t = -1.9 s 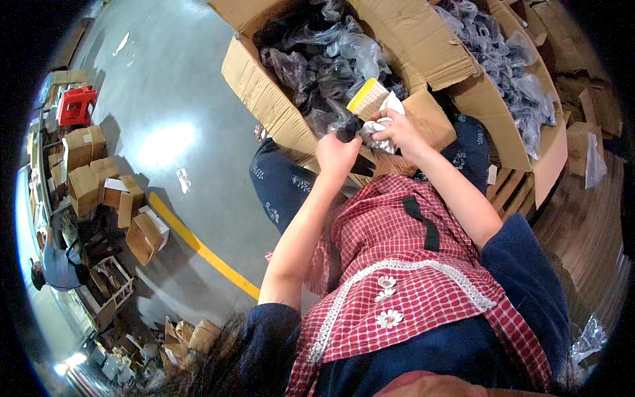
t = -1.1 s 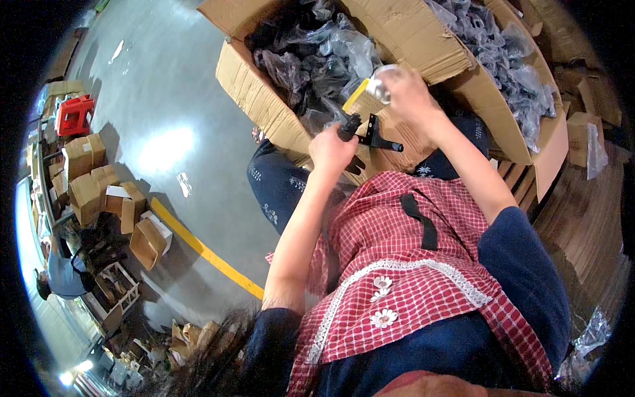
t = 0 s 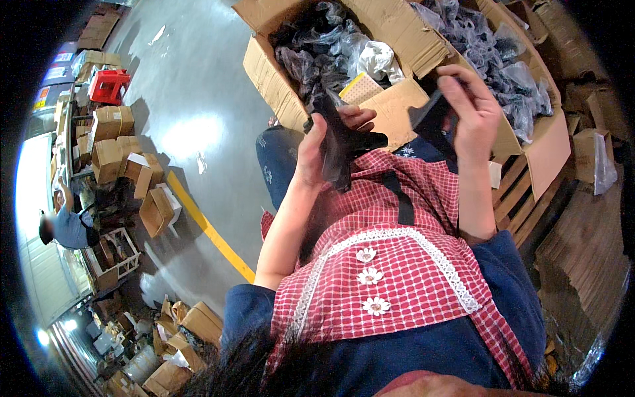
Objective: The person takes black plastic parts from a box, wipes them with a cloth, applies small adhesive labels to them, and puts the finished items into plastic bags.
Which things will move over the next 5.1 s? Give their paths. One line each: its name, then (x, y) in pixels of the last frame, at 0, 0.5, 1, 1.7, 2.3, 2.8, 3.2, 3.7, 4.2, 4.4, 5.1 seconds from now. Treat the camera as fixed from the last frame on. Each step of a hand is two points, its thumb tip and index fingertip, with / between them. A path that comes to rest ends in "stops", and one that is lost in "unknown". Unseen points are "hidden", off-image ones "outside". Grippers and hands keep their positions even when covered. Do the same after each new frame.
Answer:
white cloth: (378, 61) (378, 61) (366, 57) (346, 86) (345, 115) (360, 102) (371, 104) (360, 104) (391, 40) (369, 58) (369, 58)
bunch of black plastic parts: (339, 142) (331, 137) (341, 137) (348, 144) (326, 129) (325, 137) (319, 132) (312, 131) (306, 143) (308, 144) (343, 136)
black plastic bracket: (433, 121) (354, 142) (345, 123) hidden hidden hidden hidden hidden hidden hidden hidden
left hand: (311, 112)/(359, 109) (303, 104)/(358, 100) (324, 121)/(343, 128) (323, 112)/(339, 118) (320, 109)/(330, 117) (320, 119)/(325, 124) (313, 118)/(314, 121) (301, 119)/(311, 119) (269, 128)/(305, 141) (275, 125)/(310, 129) (330, 105)/(348, 109)
right hand: (444, 82)/(441, 71) (376, 96)/(374, 90) (368, 78)/(370, 61) (337, 135)/(341, 124) (379, 113)/(369, 116) (344, 170)/(336, 154) (377, 148)/(363, 140) (352, 150)/(338, 149) (393, 90)/(375, 72) (356, 152)/(340, 144) (377, 105)/(383, 97)

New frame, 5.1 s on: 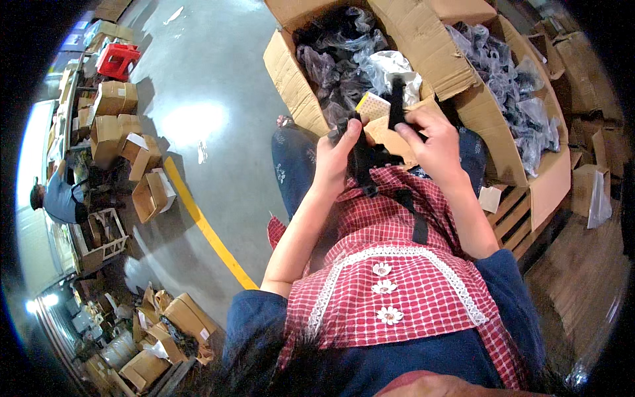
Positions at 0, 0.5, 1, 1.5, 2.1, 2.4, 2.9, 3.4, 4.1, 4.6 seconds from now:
bunch of black plastic parts: (361, 154) (373, 152) (394, 153) (415, 156) (395, 180) (400, 171) (402, 163) (407, 158) (410, 154) (388, 145)
left hand: (353, 120)/(369, 127) (381, 152)/(386, 130) (393, 156)/(391, 156) (403, 168)/(400, 176) (382, 187)/(381, 193) (382, 177)/(381, 175) (396, 169)/(388, 164) (400, 168)/(396, 164) (401, 171)/(390, 169) (388, 164)/(379, 163)
right hand: (401, 128)/(406, 121) (386, 179)/(380, 155) (392, 185)/(391, 136) (423, 159)/(403, 135) (388, 159)/(384, 171) (398, 154)/(394, 165) (410, 193)/(402, 190) (419, 159)/(421, 138) (423, 130)/(414, 124) (397, 126)/(393, 125)

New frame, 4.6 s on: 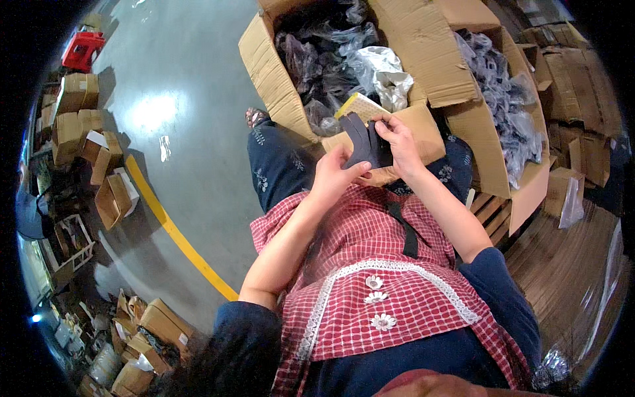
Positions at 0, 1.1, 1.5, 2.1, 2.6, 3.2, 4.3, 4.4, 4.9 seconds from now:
label sheet with yellow edge: (361, 107) (347, 175) (330, 202) (326, 222) (341, 214) (350, 226) (357, 237) (355, 235) (350, 239)
bunch of black plastic parts: (367, 142) (307, 90) (355, 121) (375, 132) (369, 132) (371, 134) (372, 141) (375, 141) (387, 144)
left hand: (367, 163)/(357, 161) (318, 117)/(303, 122) (349, 141)/(342, 141) (363, 155)/(360, 152) (363, 157)/(347, 154) (368, 165)/(349, 160) (381, 174)/(361, 167) (377, 173)/(360, 168) (375, 175)/(368, 168)
right hand: (377, 123)/(372, 121) (355, 167)/(360, 130) (373, 187)/(365, 167) (356, 201)/(354, 195) (415, 145)/(413, 143) (401, 147)/(403, 133) (386, 162)/(378, 138) (392, 143)/(388, 115) (390, 216)/(385, 208)

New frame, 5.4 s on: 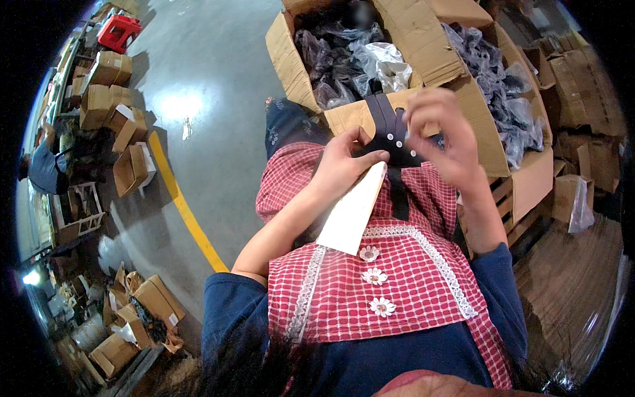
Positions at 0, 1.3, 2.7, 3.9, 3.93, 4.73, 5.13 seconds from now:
label sheet with yellow edge: (353, 211) (355, 220) (340, 199) (351, 82) stops
bunch of black plastic parts: (392, 134) (405, 174) (401, 182) (376, 115) (376, 115) (363, 125) (380, 138)
left hand: (384, 156)/(368, 152) (394, 184)/(393, 173) (391, 166)/(386, 180) (386, 119)/(383, 93) (385, 119)/(383, 93) (349, 95)/(380, 112) (360, 99)/(393, 134)
right hand: (409, 139)/(415, 126) (409, 153)/(409, 152) (403, 167)/(409, 148) (396, 146)/(399, 124) (397, 146)/(398, 126) (411, 163)/(408, 155) (389, 167)/(388, 142)

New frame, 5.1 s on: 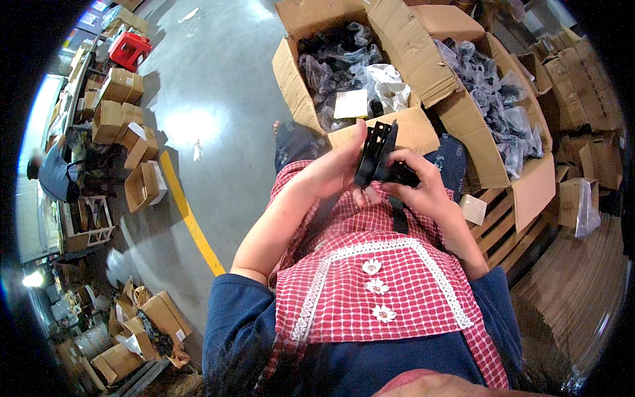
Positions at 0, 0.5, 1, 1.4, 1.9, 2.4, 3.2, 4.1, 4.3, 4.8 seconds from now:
bunch of black plastic parts: (380, 157) (401, 137) (405, 151) (380, 165) (383, 170) (388, 160) (378, 145) (348, 150) (345, 152) (358, 160)
left hand: (359, 121)/(393, 153) (386, 148)/(369, 126) (340, 117)/(353, 117) (365, 140)/(384, 134) (362, 135)/(380, 129) (375, 151)/(392, 144) (366, 150)/(359, 125) (340, 132)/(353, 132) (336, 128)/(356, 134) (334, 131)/(352, 129)
right hand: (390, 184)/(388, 161) (395, 166)/(397, 151) (400, 185)/(404, 165) (396, 194)/(396, 170) (403, 198)/(401, 174) (398, 190)/(406, 162) (384, 162)/(394, 146) (418, 153)/(420, 130) (424, 152)/(422, 129) (399, 154)/(393, 149)

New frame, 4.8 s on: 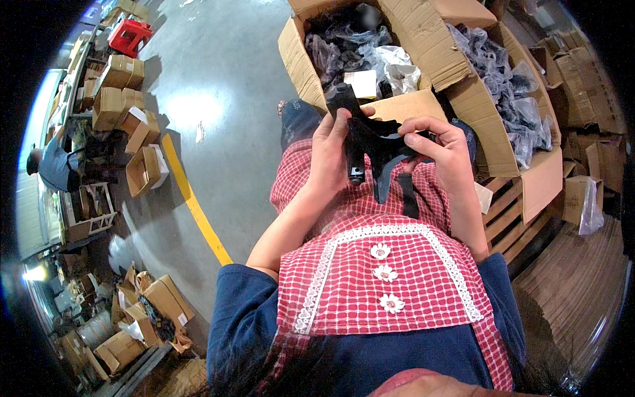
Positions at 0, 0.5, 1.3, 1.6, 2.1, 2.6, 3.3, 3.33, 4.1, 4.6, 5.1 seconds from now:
bunch of black plastic parts: (367, 141) (377, 134) (387, 165) (392, 163) (451, 123) (432, 153) (423, 138) (422, 139) (408, 138) (428, 122) (430, 118)
clear plastic bag: hidden hidden hidden hidden (370, 56) (365, 69) (329, 124) (323, 120) (337, 123) (386, 115) (403, 123)
left hand: (342, 110)/(361, 108) (363, 129)/(376, 114) (384, 175)/(399, 153) (380, 144)/(396, 147) (353, 102)/(354, 100) (360, 77)/(362, 78) (307, 116)/(308, 113) (305, 118)/(308, 114) (353, 105)/(354, 97) (361, 118)/(355, 122) (388, 124)/(388, 118)
right hand: (409, 136)/(403, 131) (410, 126)/(403, 119) (393, 150)/(385, 103) (406, 150)/(393, 132) (452, 142)/(454, 134) (441, 168)/(446, 159) (435, 151)/(438, 143) (434, 151)/(437, 143) (425, 145)/(429, 137) (439, 135)/(442, 127) (444, 129)/(452, 124)

